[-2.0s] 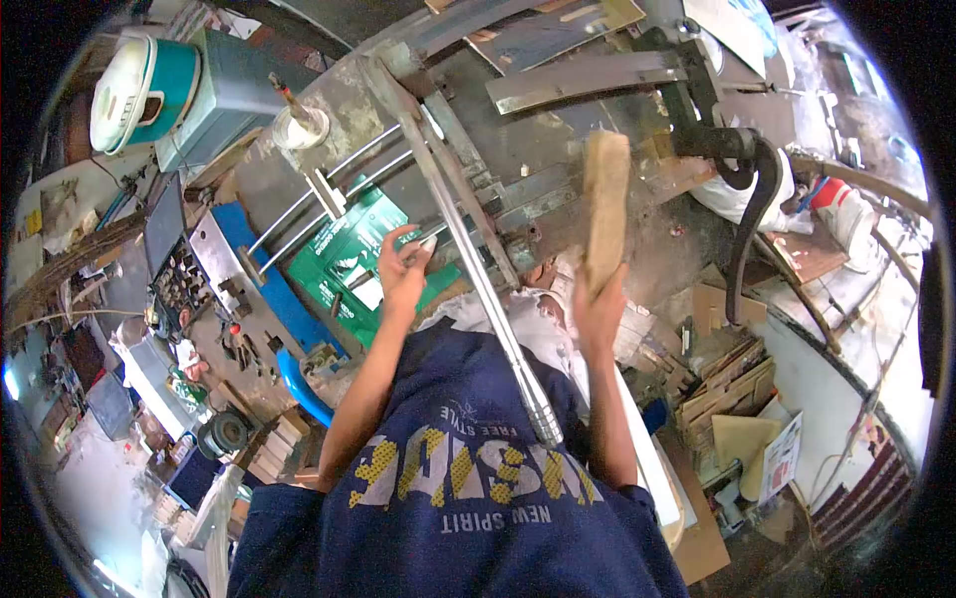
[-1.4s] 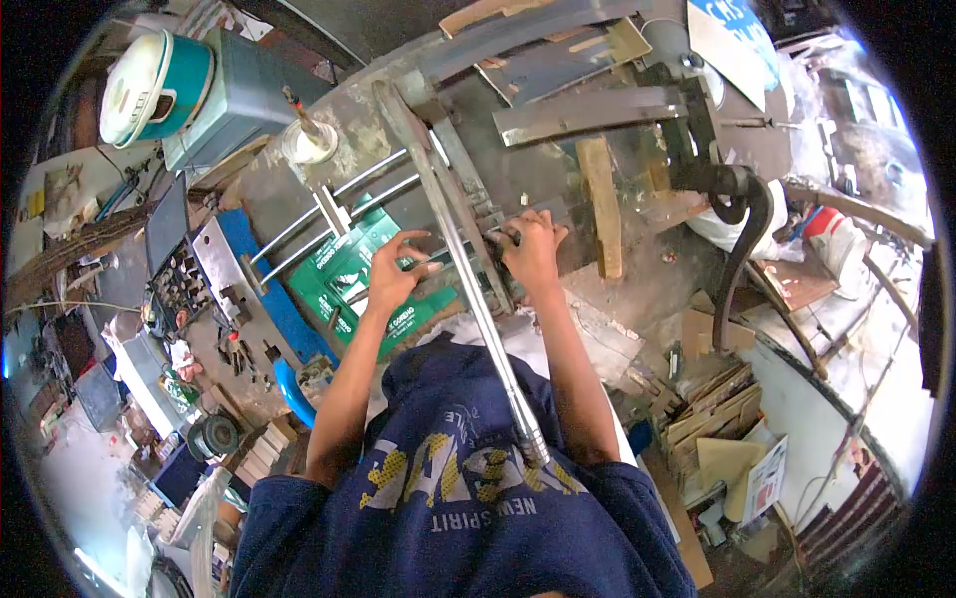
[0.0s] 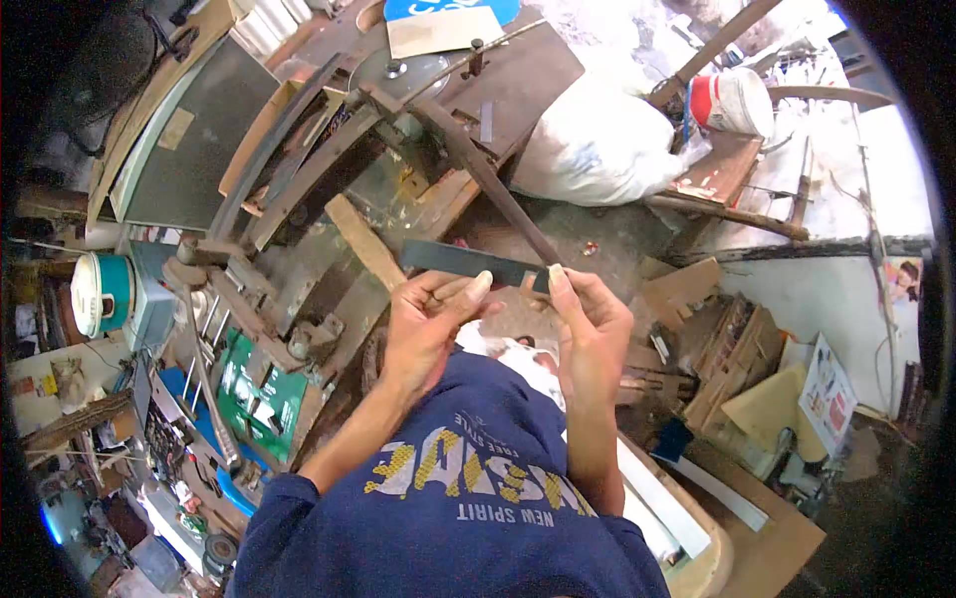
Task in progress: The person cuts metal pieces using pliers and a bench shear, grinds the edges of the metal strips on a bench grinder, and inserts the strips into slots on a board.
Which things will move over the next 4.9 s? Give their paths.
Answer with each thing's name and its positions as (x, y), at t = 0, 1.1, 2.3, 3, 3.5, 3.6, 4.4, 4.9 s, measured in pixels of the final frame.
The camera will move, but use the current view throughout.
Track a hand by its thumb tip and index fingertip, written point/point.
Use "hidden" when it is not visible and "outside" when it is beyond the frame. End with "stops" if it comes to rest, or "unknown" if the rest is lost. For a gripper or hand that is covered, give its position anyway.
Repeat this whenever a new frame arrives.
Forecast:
long dark metal strip: (472, 265) (351, 115) (358, 117) (359, 116) (361, 116) (357, 117) (366, 183) (376, 180)
bench shear lever handle: (496, 190) (449, 103) (460, 118) (464, 124) (492, 150) (518, 187) (477, 199) (477, 199)
left hand: (470, 285)/(475, 274) (344, 125)/(343, 121) (346, 134)/(357, 116) (350, 130)/(359, 114) (348, 133)/(358, 120) (348, 133)/(358, 121) (368, 190)/(377, 183) (384, 190)/(383, 178)
right hand: (552, 278)/(541, 270) (472, 89)/(524, 84) (465, 104)/(517, 120) (474, 115)/(530, 135) (522, 172)/(552, 185) (547, 238)/(560, 233) (439, 130)/(439, 128) (428, 133)/(420, 127)

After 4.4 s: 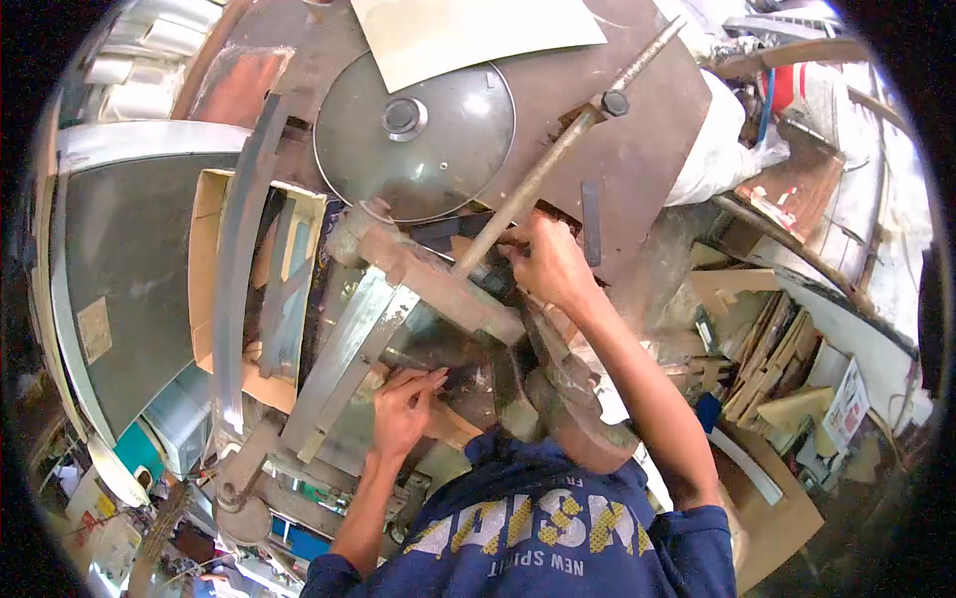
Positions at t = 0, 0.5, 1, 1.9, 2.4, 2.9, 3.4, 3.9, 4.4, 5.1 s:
short dark metal piece: hidden hidden (772, 465) outside outside outside outside outside outside outside
left hand: (432, 387)/(442, 375) (456, 384)/(449, 366) (708, 529)/(718, 502) outside outside outside (452, 580)/(452, 576) (473, 589)/(471, 584) outside outside
right hand: (518, 251)/(512, 238) (503, 267)/(486, 252) (781, 466)/(783, 454) outside outside outside outside outside outside outside

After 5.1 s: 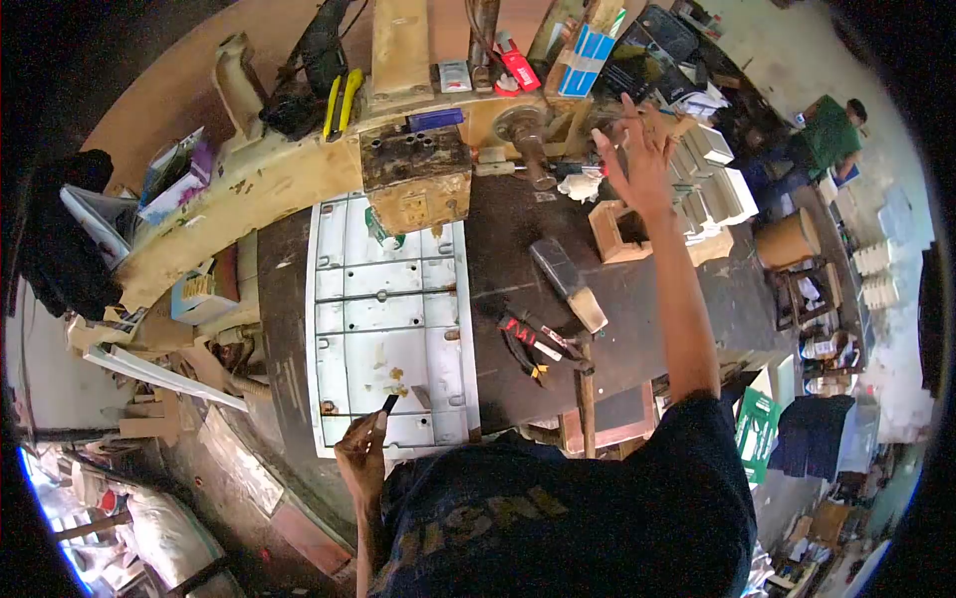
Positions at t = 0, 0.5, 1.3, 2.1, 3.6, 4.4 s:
short dark metal piece: (388, 405) (379, 403) (373, 395) (368, 385) outside outside
left hand: (383, 418)/(380, 410) (374, 417)/(371, 410) (368, 406)/(365, 402) (362, 399)/(358, 390) outside outside
right hand: (601, 139)/(629, 99) (612, 123)/(631, 82) (610, 102)/(630, 94) (636, 77)/(657, 74) outside outside

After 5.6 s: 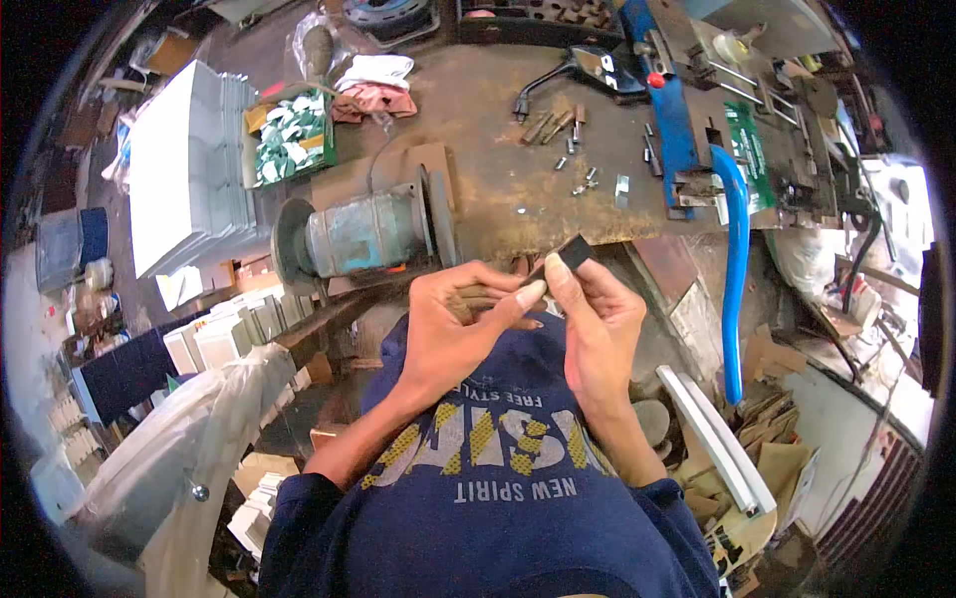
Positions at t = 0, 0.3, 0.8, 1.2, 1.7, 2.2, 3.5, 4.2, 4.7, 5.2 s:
short dark metal piece: (566, 257) (518, 255) (460, 258) (452, 263) (485, 271) (502, 276) (475, 257) (465, 254) (471, 254) (464, 248)
left hand: (528, 297)/(529, 282) (355, 259)/(410, 275) (345, 246)/(382, 257) (350, 250)/(373, 245) (346, 247)/(380, 254) stops
right hand: (556, 272)/(549, 256) (524, 260)/(524, 242) (475, 272)/(470, 257) (462, 277)/(458, 261) (506, 281)/(500, 264) (512, 286)/(509, 280) (498, 265)/(491, 251) (489, 265)/(473, 249) (498, 269)/(487, 250) (486, 264)/(473, 248)

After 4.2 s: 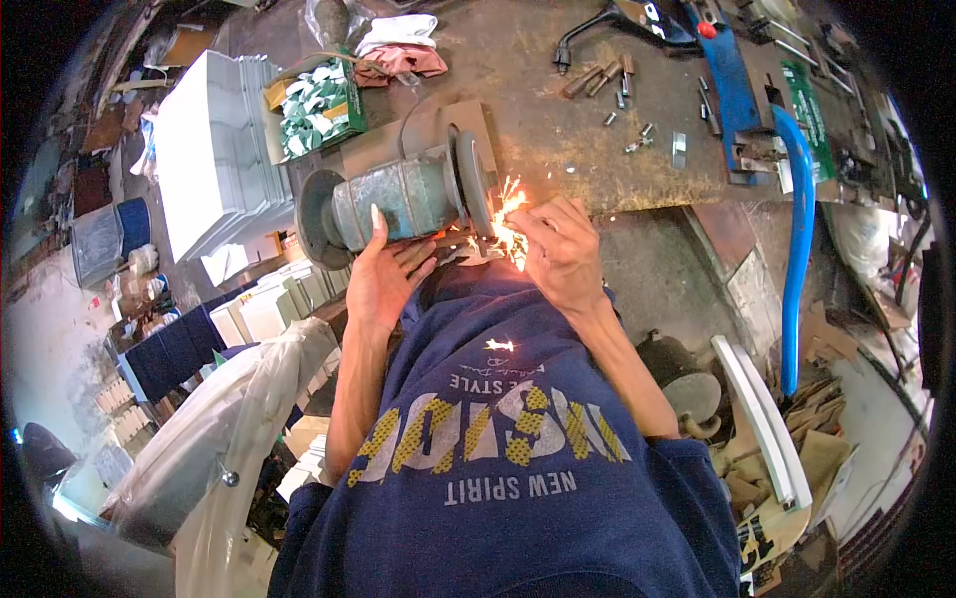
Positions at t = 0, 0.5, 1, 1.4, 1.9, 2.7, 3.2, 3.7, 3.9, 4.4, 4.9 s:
short dark metal piece: (505, 221) (512, 222) (503, 216) (503, 217) (500, 215) (535, 190) (529, 357) (525, 414) (556, 390) (527, 521) (528, 547)
left hand: (375, 219)/(419, 227) (374, 219)/(416, 225) (371, 218)/(417, 227) (372, 220)/(418, 227) (378, 218)/(419, 228) (383, 230)/(417, 232) (518, 381)/(512, 383) (645, 399)/(649, 399) (656, 391)/(660, 386) (702, 440)/(705, 429) (664, 478)/(669, 465)
right hand: (533, 233)/(513, 216) (543, 237)/(529, 217) (529, 232)/(513, 215) (532, 233)/(514, 216) (531, 227)/(515, 215) (555, 199)/(546, 178) outside (541, 421)/(520, 404) (556, 392)/(566, 383) (529, 523)/(522, 516) (521, 549)/(518, 546)

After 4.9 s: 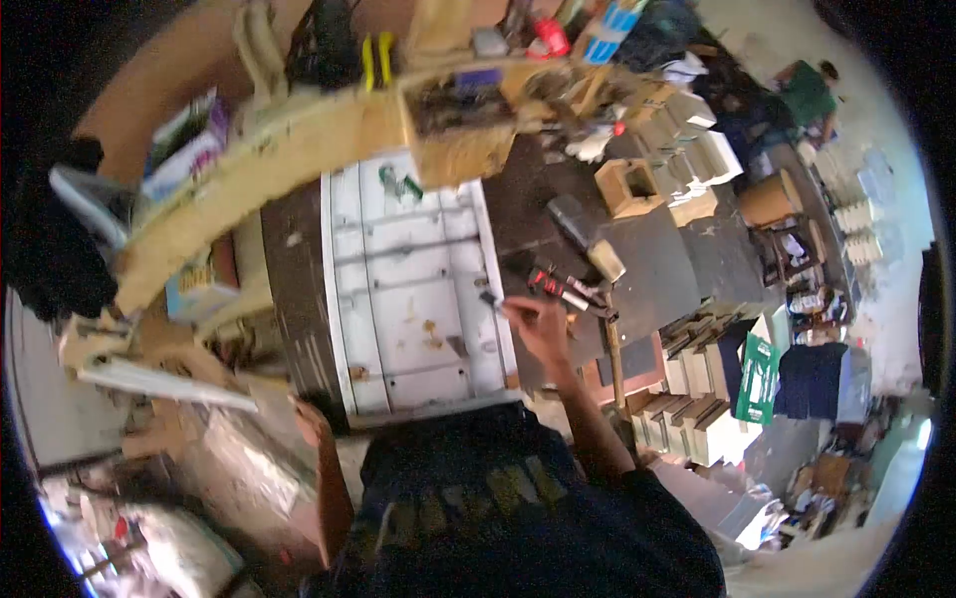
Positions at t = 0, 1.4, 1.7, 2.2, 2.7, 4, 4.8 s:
short dark metal piece: (491, 302) (462, 269) (463, 267) (463, 268) (463, 268) hidden hidden
right hand: (507, 305)/(510, 299) (478, 263)/(474, 259) stops

